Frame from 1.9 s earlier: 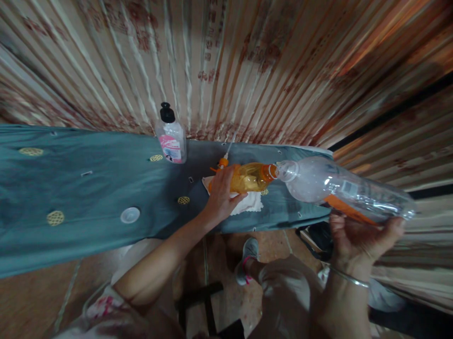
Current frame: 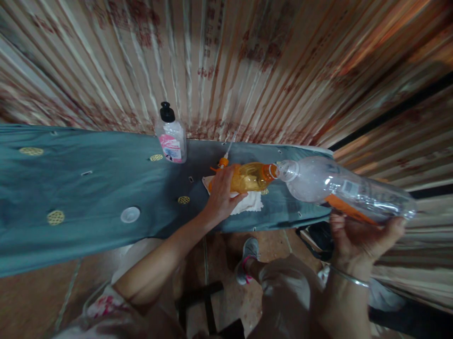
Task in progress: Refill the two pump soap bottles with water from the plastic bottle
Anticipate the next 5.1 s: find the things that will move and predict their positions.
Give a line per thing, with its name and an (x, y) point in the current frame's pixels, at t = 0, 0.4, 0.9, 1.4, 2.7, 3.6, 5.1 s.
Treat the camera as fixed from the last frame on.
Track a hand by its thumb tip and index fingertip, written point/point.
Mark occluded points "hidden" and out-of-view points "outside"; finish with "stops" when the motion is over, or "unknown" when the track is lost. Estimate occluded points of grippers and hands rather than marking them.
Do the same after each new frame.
right hand: (399, 214)/(384, 196) (402, 218)/(384, 196) (401, 214)/(387, 196) (401, 213)/(385, 196) (401, 216)/(384, 195) (401, 216)/(385, 195) (407, 221)/(385, 195)

